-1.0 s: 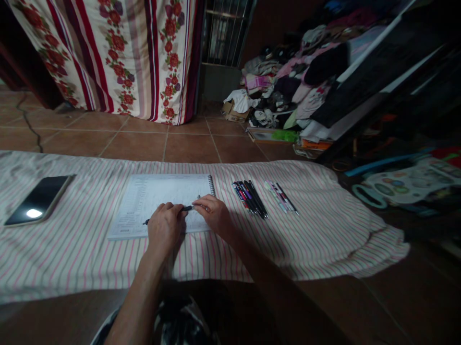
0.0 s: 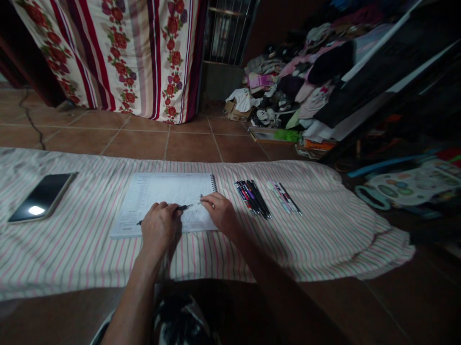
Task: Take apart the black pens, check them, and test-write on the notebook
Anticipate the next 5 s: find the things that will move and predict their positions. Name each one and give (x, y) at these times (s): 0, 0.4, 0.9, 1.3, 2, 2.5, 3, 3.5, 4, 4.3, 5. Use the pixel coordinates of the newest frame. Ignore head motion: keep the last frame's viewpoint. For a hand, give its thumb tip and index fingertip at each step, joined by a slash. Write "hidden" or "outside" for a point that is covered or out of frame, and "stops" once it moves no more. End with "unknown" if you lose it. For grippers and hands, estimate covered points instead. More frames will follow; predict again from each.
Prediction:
clear pen barrel with black clicker: (161, 215) (160, 215) (164, 215) (173, 217) (173, 219) (174, 219) (173, 215) (172, 214) (174, 215) (173, 216) (163, 216)
black pen grip sleeve: (182, 207) (181, 206) (184, 206) (191, 210) (193, 206) (198, 203) (210, 189) (206, 190) stops
thin pen ink refill: hidden hidden hidden hidden hidden hidden hidden hidden (193, 205) (195, 204) (202, 202)
small metal pen spring: (200, 201) (191, 201) stops
left hand: (178, 212)/(178, 211) (177, 212)/(176, 211) (180, 212)/(179, 211) (189, 214)/(189, 214) (187, 214)/(187, 217) (185, 214)/(185, 217) (182, 212)/(181, 214) (182, 212)/(181, 214) (184, 212)/(185, 214) (183, 212)/(183, 215) (172, 214)/(171, 214)
right hand: (202, 202)/(198, 202) (193, 203)/(192, 204) (194, 207)/(192, 199) (193, 208)/(195, 207) (198, 205)/(198, 201) (203, 201)/(203, 198) (212, 191)/(212, 188) (209, 194)/(207, 192) (196, 201)/(195, 205) (200, 200)/(200, 205) (212, 191)/(214, 196)

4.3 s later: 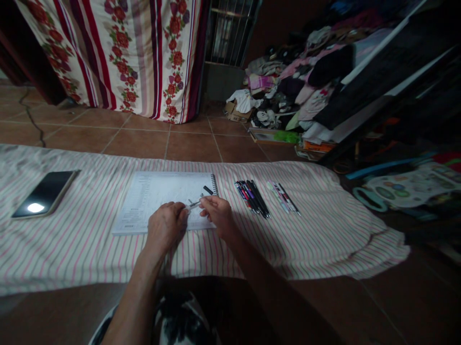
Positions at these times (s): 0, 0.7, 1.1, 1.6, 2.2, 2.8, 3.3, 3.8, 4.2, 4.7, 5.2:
clear pen barrel with black clicker: (174, 214) (164, 214) (165, 213) (163, 212) (165, 209) (171, 204) (152, 192) hidden hidden hidden hidden
thin pen ink refill: (197, 202) (203, 200) (200, 200) (213, 193) (196, 202) stops
left hand: (185, 210)/(184, 213) (173, 212)/(173, 212) (175, 211)/(175, 212) (173, 211)/(172, 211) (177, 209)/(179, 206) (177, 206)/(183, 205) (159, 194)/(165, 188) unknown
right hand: (201, 199)/(201, 203) (214, 190)/(215, 195) (204, 194)/(203, 201) (208, 191)/(207, 192) (198, 207)/(187, 200) (202, 206)/(190, 200) (212, 216)/(200, 206) outside/(175, 311) unknown

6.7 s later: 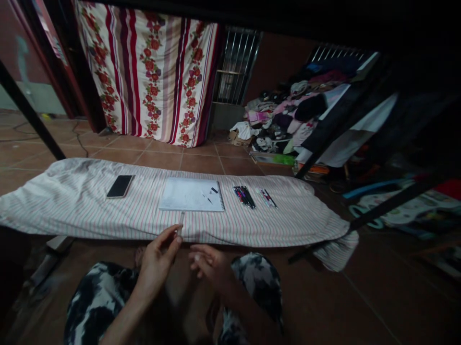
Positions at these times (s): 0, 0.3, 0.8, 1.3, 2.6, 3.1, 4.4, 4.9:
clear pen barrel with black clicker: (177, 230) (184, 205) (188, 196) (191, 199) (196, 200) (182, 192) (195, 202) (197, 202)
thin pen ink refill: (207, 198) (207, 198) (207, 198) (207, 195) (211, 192) (210, 190) (215, 185) (214, 187)
left hand: (181, 236)/(180, 226) (182, 209)/(186, 203) (185, 200)/(189, 197) (188, 200)/(193, 199) (195, 201)/(197, 200) (184, 192)/(184, 190) (197, 202)/(199, 203) (198, 203)/(200, 204)
right hand: (192, 255)/(189, 248) (213, 208)/(210, 206) (212, 197)/(210, 196) (211, 201)/(212, 201) (212, 194)/(208, 193) (211, 192)/(207, 192) (222, 180)/(218, 183) (222, 181)/(217, 184)

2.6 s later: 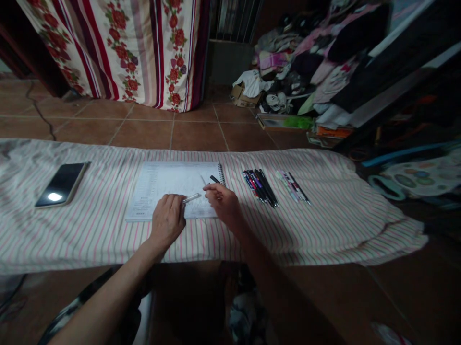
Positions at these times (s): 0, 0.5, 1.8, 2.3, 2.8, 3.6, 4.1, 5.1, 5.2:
clear pen barrel with black clicker: (184, 202) (159, 192) (180, 212) (182, 213) (184, 212) (180, 211) (155, 198) (145, 205) (147, 205)
thin pen ink refill: (208, 188) (206, 186) (213, 186) (212, 190) (208, 193) (193, 199) (163, 183) (162, 188) (164, 187)
left hand: (183, 205)/(186, 200) (161, 193)/(162, 188) (183, 215)/(187, 212) (184, 216)/(189, 213) (187, 216)/(191, 213) (186, 213)/(191, 210) (160, 202)/(161, 195) (151, 205)/(154, 200) (152, 205)/(156, 200)
right hand: (210, 192)/(203, 190) (207, 192)/(201, 190) (228, 176)/(220, 182) (228, 177)/(218, 182) (224, 179)/(215, 179) (201, 192)/(192, 185) (188, 206)/(185, 206) (177, 225)/(174, 226) (178, 225)/(176, 226)

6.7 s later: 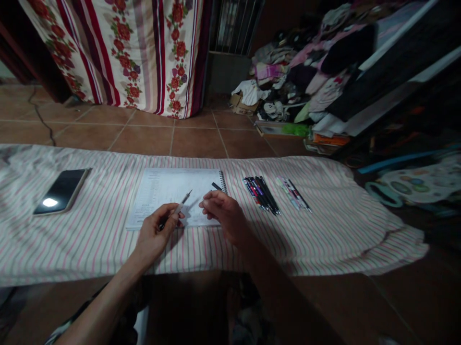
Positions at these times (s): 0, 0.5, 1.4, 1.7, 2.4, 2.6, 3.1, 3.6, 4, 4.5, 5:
clear pen barrel with black clicker: (173, 212) (183, 212) (191, 215) (191, 215) (191, 215) (191, 216) (192, 216) (192, 218) (191, 219) (192, 218) (188, 214)
thin pen ink refill: (186, 197) (195, 197) (202, 205) (202, 205) (201, 205) (202, 206) (203, 206) (203, 205) (202, 206) (203, 205) (198, 198)
small metal pen spring: (201, 204) (210, 195) (209, 199) (208, 199) (207, 201) (207, 201) (208, 201) (207, 201) (206, 202) (206, 200) (201, 193)
left hand: (180, 213)/(182, 209) (190, 213)/(190, 209) (195, 218)/(197, 216) (195, 218)/(196, 216) (193, 218)/(195, 215) (194, 219)/(196, 216) (197, 218)/(199, 217) (201, 218)/(200, 216) (202, 218)/(201, 217) (202, 218)/(201, 216) (195, 215)/(196, 212)
right hand: (203, 202)/(205, 200) (215, 196)/(213, 190) (216, 194)/(210, 194) (215, 195)/(210, 194) (214, 195)/(208, 195) (213, 197)/(207, 195) (209, 201)/(204, 195) (209, 199)/(209, 196) (207, 200)/(206, 198) (209, 199)/(205, 196) (222, 189)/(218, 185)

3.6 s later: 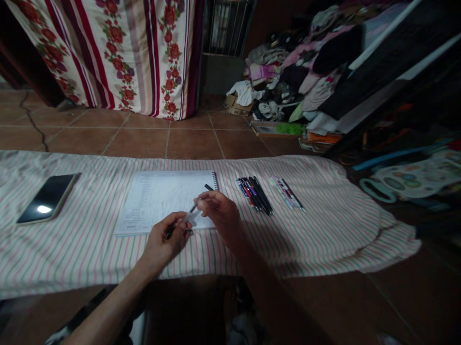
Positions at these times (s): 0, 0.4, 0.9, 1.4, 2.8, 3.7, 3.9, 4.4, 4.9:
black pen grip sleeve: (209, 188) (209, 188) (209, 188) (209, 188) (209, 187) (209, 185) (209, 190) (205, 194) (203, 197)
small metal pen spring: (197, 203) (195, 204) (196, 203) (191, 195) (192, 196) (191, 196) (194, 198) hidden hidden
left hand: (190, 222)/(191, 219) (191, 221)/(191, 220) (191, 222)/(191, 220) (184, 218)/(186, 215) (183, 218)/(185, 216) (181, 218)/(184, 215) (184, 220)/(186, 218) (187, 221)/(189, 219) (188, 222)/(189, 219)
right hand: (198, 202)/(199, 199) (197, 202)/(196, 201) (198, 201)/(195, 198) (212, 191)/(209, 186) (209, 190)/(207, 187) (216, 185)/(211, 181) (217, 188)/(211, 182) (212, 192)/(210, 187) (210, 194)/(207, 189)

